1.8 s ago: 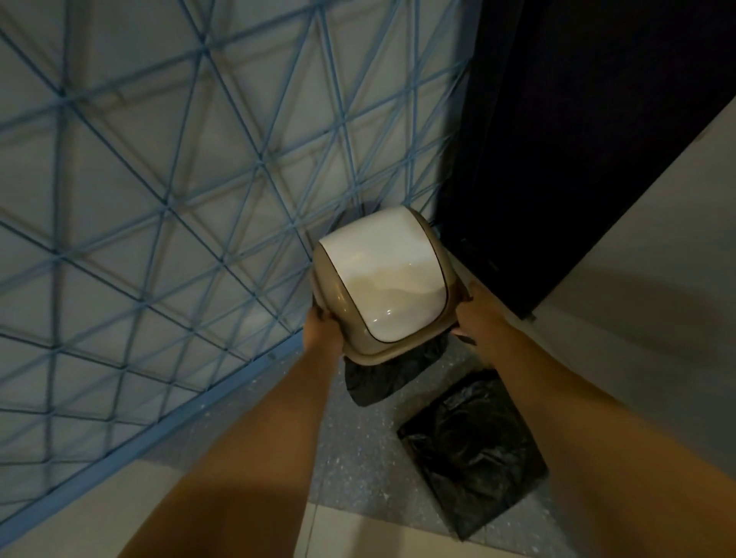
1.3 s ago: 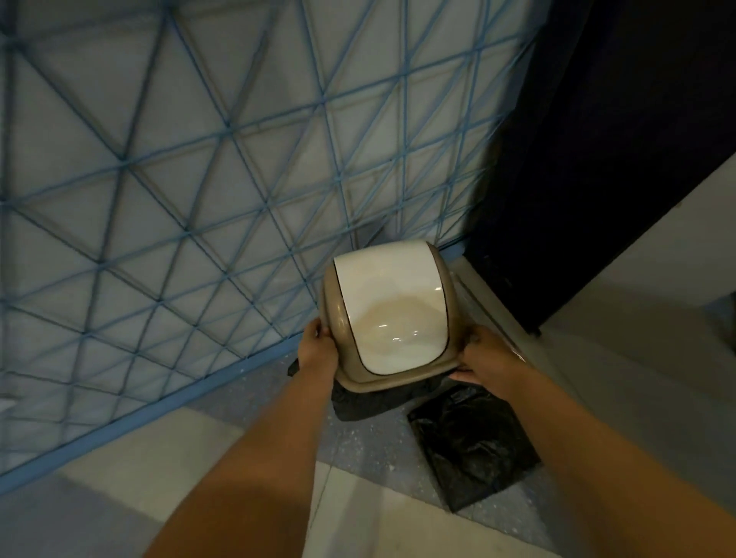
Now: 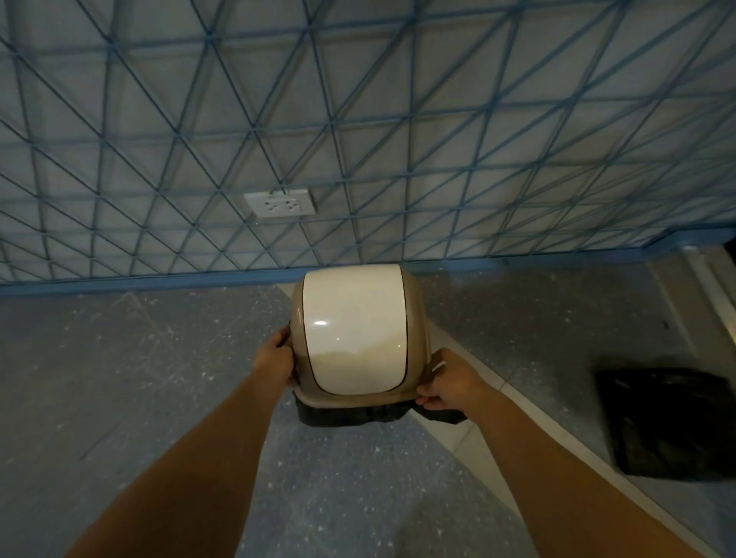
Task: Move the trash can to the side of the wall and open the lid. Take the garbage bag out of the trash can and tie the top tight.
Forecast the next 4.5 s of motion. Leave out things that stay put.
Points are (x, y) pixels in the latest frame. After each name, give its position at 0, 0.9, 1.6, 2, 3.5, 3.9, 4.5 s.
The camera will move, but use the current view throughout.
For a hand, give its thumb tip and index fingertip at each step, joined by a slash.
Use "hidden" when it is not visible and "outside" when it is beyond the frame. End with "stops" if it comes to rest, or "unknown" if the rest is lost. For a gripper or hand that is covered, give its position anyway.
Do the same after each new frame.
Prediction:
white and beige swing lid: (359, 334) (339, 340) (299, 330) (118, 410) (204, 490) (218, 544) (218, 544)
black garbage bag filled with trash: (362, 413) (295, 446) (295, 446) (295, 446) (295, 446) (295, 446) (314, 473)
left hand: (288, 342)/(290, 324) (270, 323)/(277, 325) (223, 310)/(229, 306) (47, 392)/(63, 382) (172, 423)/(171, 418) (193, 376)/(204, 367) (267, 364)/(284, 377)
right hand: (419, 394)/(425, 373) (375, 313)/(406, 298) (350, 292)/(396, 275) (188, 360)/(251, 323) (227, 434)/(243, 401) (252, 399)/(260, 359) (391, 365)/(407, 335)

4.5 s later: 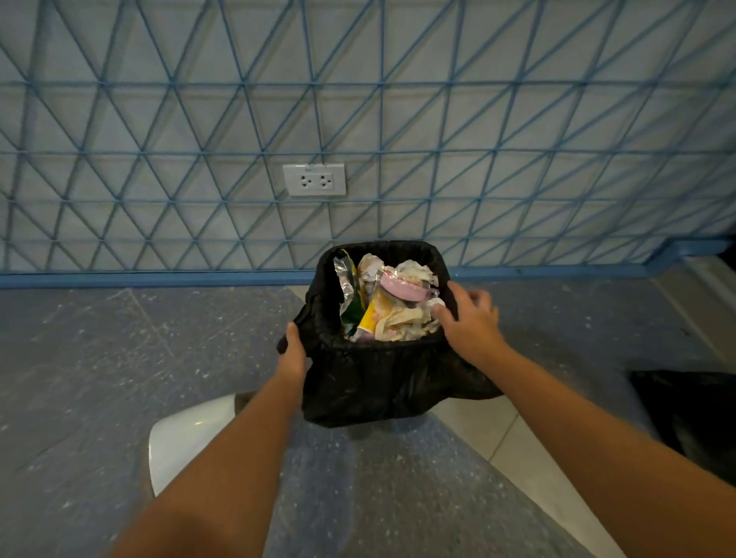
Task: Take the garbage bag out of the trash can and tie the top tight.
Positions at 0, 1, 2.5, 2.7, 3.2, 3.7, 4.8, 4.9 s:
black garbage bag filled with trash: (382, 336) (406, 319) (409, 286) (424, 293) (438, 304) (441, 280) (391, 290) (390, 292)
left hand: (292, 315)/(301, 352) (285, 244)/(292, 249) (294, 263)/(303, 285) (293, 261)/(311, 288) (286, 272)/(317, 309) (278, 260)/(295, 275) (266, 157)/(281, 163) (279, 181)/(293, 200)
right hand: (435, 303)/(447, 281) (472, 344)/(473, 347) (501, 257)/(477, 272) (508, 305)/(469, 344) (469, 383)/(457, 375) (517, 278)/(521, 297) (498, 227)/(495, 240) (498, 229)/(487, 246)

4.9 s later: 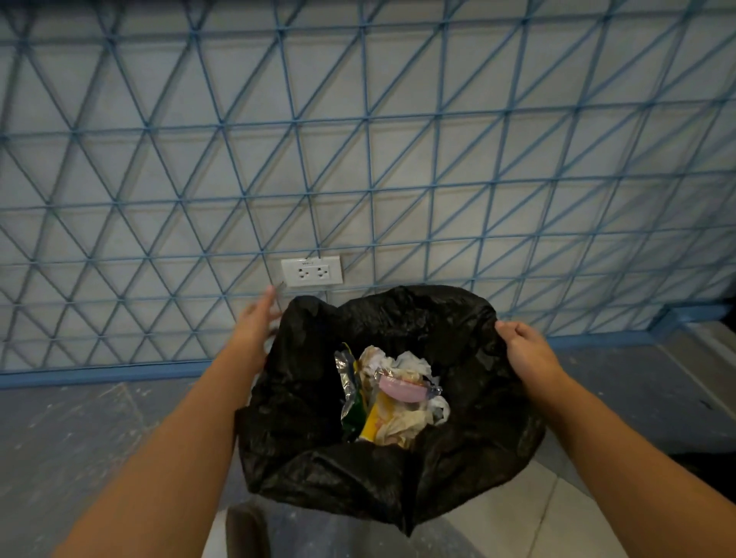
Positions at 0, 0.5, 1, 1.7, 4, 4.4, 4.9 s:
black garbage bag filled with trash: (389, 405) (389, 399) (388, 398) (384, 377) (390, 375) stops
left hand: (277, 286)/(290, 300) (272, 281)/(283, 286) (291, 442)/(293, 415) (367, 384)/(324, 351) (349, 325)/(358, 323) (345, 315)/(359, 316) (326, 316)/(344, 315)
right hand: (493, 322)/(484, 339) (502, 308)/(496, 319) (464, 401)/(472, 365) (426, 369)/(446, 339) (450, 330)/(440, 326) (463, 328)/(446, 335) (467, 318)/(445, 317)

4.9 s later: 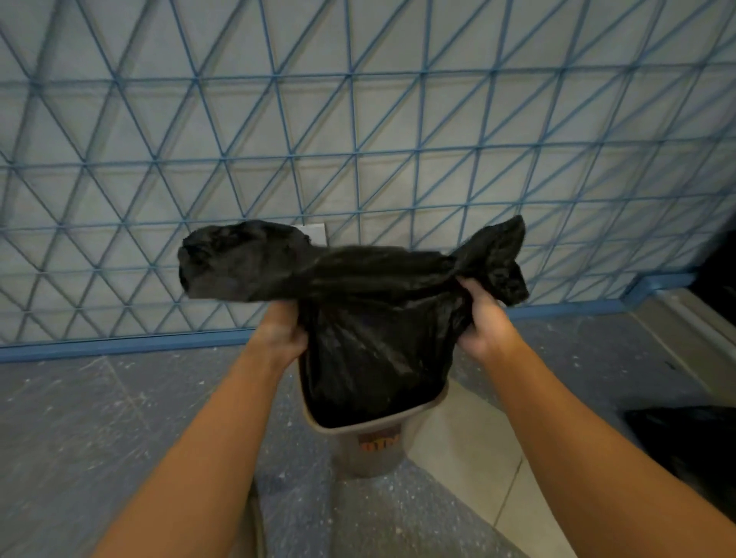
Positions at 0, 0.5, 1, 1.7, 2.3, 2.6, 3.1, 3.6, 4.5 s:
black garbage bag filled with trash: (377, 331) (373, 344) (375, 347) (376, 329) (370, 355) (375, 348) (378, 337) (389, 329) (377, 350)
left hand: (311, 276)/(329, 274) (339, 264)/(357, 268) (303, 279)/(319, 292) (328, 272)/(340, 292) (348, 312)/(341, 308) (323, 282)/(340, 293) (345, 255)/(348, 275) (362, 261)/(374, 271) (336, 286)/(360, 299)
right hand: (450, 279)/(429, 278) (428, 271)/(412, 276) (446, 282)/(453, 299) (395, 286)/(397, 285) (386, 323)/(381, 316) (426, 273)/(428, 274) (404, 267)/(394, 268) (442, 254)/(420, 253) (399, 261)/(401, 284)

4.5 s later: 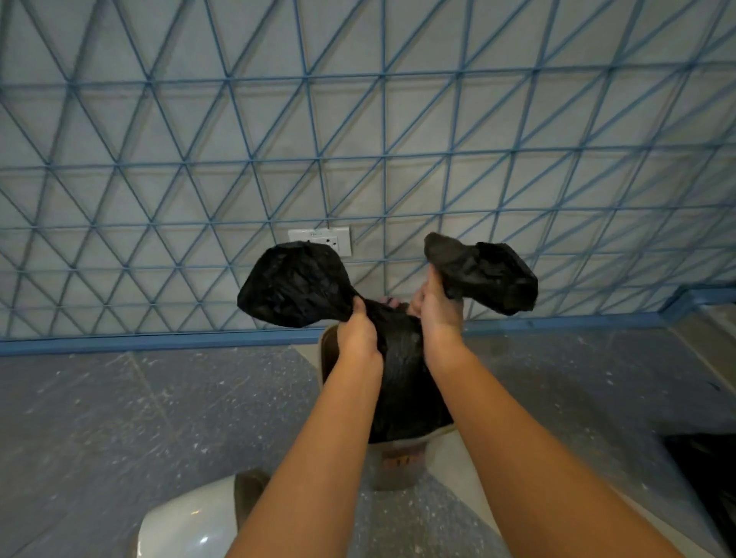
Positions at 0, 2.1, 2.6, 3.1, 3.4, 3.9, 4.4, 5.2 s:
left hand: (362, 294)/(385, 307) (362, 280)/(367, 288) (401, 311)/(401, 316) (398, 320)/(413, 309) (403, 316)/(405, 314) (397, 306)/(399, 306) (382, 318)/(378, 308) (385, 302)/(403, 302)
right hand: (429, 270)/(431, 295) (428, 261)/(431, 282) (394, 273)/(411, 248) (397, 311)/(397, 312) (403, 313)/(400, 331) (423, 333)/(399, 320) (418, 315)/(395, 296) (398, 286)/(392, 290)

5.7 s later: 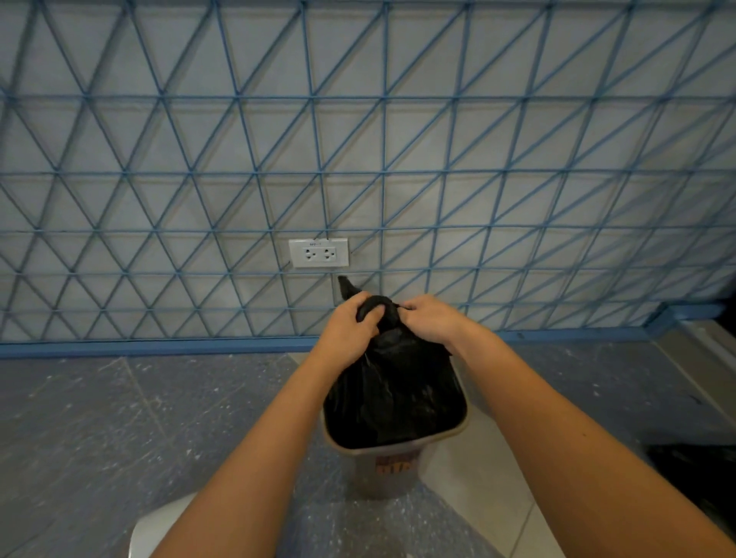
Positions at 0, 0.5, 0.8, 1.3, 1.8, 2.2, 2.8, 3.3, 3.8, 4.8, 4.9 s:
black garbage bag filled with trash: (394, 374) (395, 376) (394, 376) (395, 378) (396, 371) (399, 369) (390, 374) (398, 364) (399, 384) (388, 357) (389, 359)
left hand: (381, 303)/(385, 310) (383, 305)/(385, 322) (378, 308)/(380, 320) (386, 315)/(391, 302) (392, 303)/(382, 294) (345, 298)/(359, 314) (331, 289)/(339, 299) (353, 312)/(378, 310) (339, 357)/(339, 376) (354, 332)/(371, 343) (357, 338)/(374, 350)
right hand: (394, 310)/(388, 330) (394, 321)/(383, 330) (397, 322)/(382, 329) (398, 312)/(378, 303) (391, 310)/(378, 302) (409, 289)/(407, 321) (485, 309)/(498, 324) (420, 302)/(413, 300) (445, 338)/(445, 329) (412, 329)/(400, 342) (413, 337)/(403, 350)

